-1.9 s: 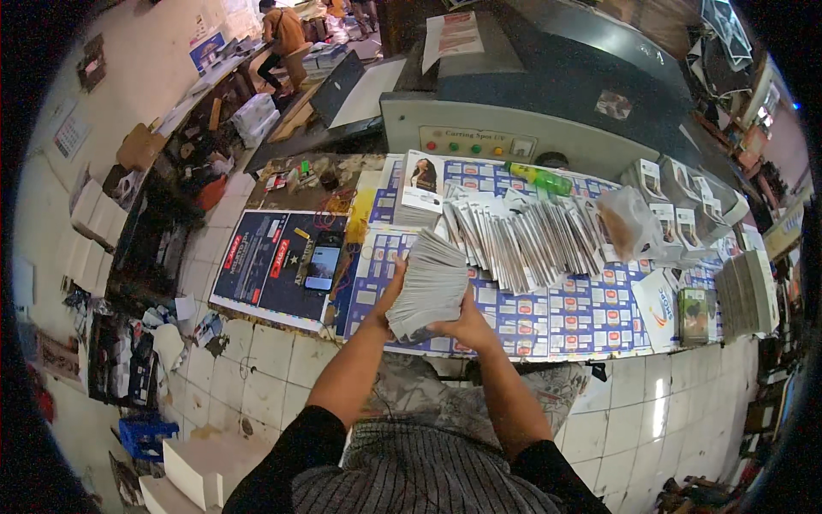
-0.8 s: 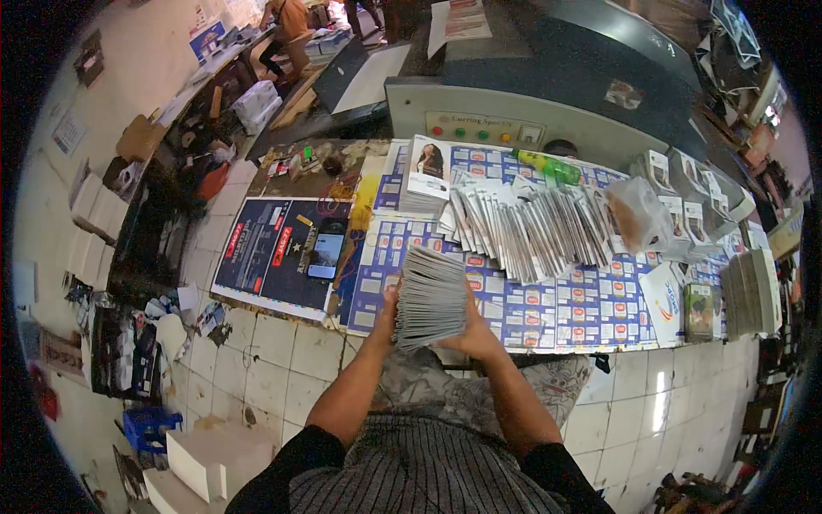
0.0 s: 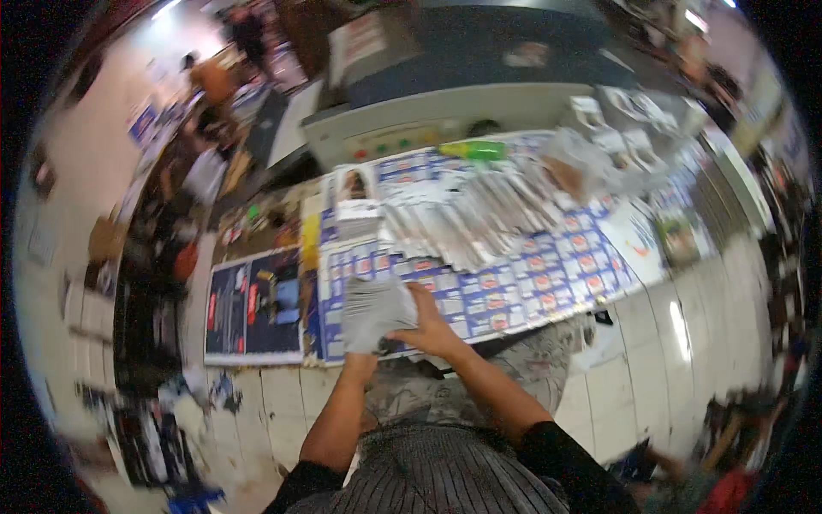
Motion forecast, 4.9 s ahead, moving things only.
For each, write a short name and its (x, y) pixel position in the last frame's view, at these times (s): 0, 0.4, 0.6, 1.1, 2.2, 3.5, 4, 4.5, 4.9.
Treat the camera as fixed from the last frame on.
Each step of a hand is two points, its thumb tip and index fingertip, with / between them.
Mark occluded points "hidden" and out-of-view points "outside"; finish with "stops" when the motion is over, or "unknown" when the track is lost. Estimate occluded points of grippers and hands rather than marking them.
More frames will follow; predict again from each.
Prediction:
stack of folded grey-and-white brochures: (378, 312) (521, 281) (593, 262) stops
single folded photo brochure: hidden hidden hidden hidden hidden hidden (624, 213) (395, 319) (405, 317)
left hand: (373, 315)/(382, 302) (391, 298)/(386, 288) (380, 311)/(356, 293) (387, 318)/(361, 297) (380, 318)/(357, 296) (390, 314)/(365, 294) (389, 312)/(365, 291) (390, 321)/(398, 318) (387, 318)/(401, 310)
right hand: (389, 335)/(407, 282) (515, 284)/(515, 273) (584, 253)/(583, 260) (595, 258)/(601, 266) (606, 231)/(613, 236) (619, 241)/(615, 237) (625, 229)/(626, 218) (435, 336)/(434, 306) (459, 311)/(464, 287)

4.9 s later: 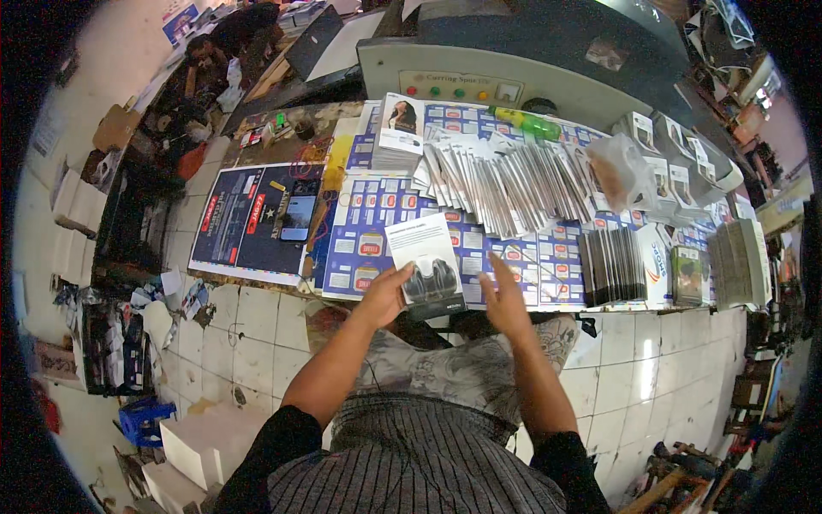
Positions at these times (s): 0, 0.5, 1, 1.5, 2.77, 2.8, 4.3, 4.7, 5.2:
single folded photo brochure: (426, 266) (425, 252) (435, 255) (443, 256) (415, 256) stops
left hand: (408, 262)/(423, 257) (412, 260)/(426, 256) (411, 259)/(397, 240) (437, 274)/(443, 246) (394, 266)/(394, 241) (394, 266)/(394, 241) (396, 289)/(396, 244) (392, 290)/(410, 247) unknown
right hand: (483, 275)/(492, 253) (441, 281)/(457, 251) (464, 272)/(470, 255) (468, 271)/(479, 252) (411, 268)/(419, 233) (410, 268)/(418, 234) (423, 266)/(426, 238) (514, 283)/(528, 259) (458, 233)/(461, 213)

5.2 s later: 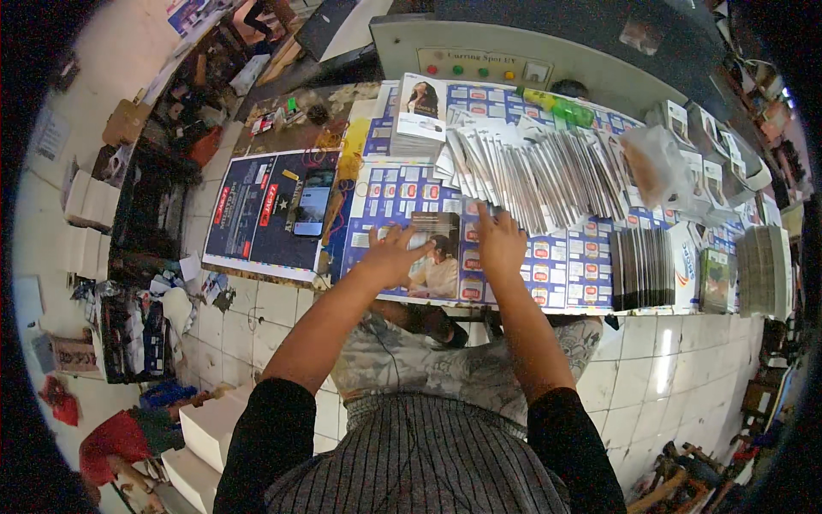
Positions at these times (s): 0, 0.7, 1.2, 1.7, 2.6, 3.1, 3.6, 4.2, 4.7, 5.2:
single folded photo brochure: (432, 253) (432, 253) (428, 242) (642, 182) (617, 164) (618, 162) (618, 157) (617, 159) hidden hidden
right hand: (480, 225)/(483, 203) (505, 283)/(498, 260) (437, 268)/(446, 253) (627, 202)/(633, 179) (609, 185)/(621, 150) (608, 189)/(624, 153) (603, 177)/(621, 148) (607, 180)/(617, 157) (579, 185)/(580, 168) (586, 173)/(587, 167)

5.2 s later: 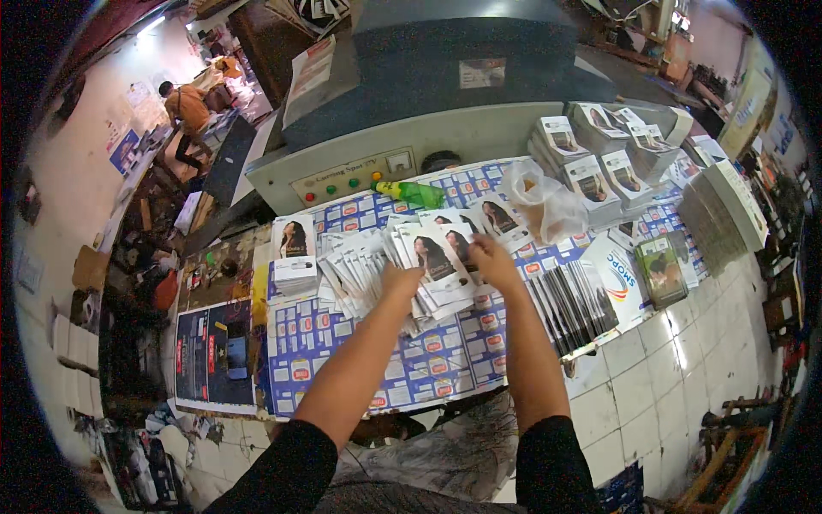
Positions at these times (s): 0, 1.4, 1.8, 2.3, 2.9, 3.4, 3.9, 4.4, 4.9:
bunch of white brochures with a woman's portrait: (438, 261) (338, 360) (332, 360) (323, 367) (325, 360) (327, 363) (321, 362) (305, 346) (314, 370)
left hand: (420, 271)/(405, 263) (321, 372)/(321, 356) (322, 375)/(322, 359) (323, 370)/(310, 350) (322, 387)/(315, 364) (330, 387)/(318, 358) (334, 398)/(307, 344) (321, 391)/(281, 349) (336, 405)/(295, 353)
right hand: (468, 249)/(473, 239) (374, 333)/(382, 328) (365, 325)/(374, 315) (343, 359)/(364, 325) (356, 373)/(356, 349) (349, 382)/(359, 338) (341, 384)/(342, 330) (320, 383)/(336, 327) (329, 393)/(335, 338)

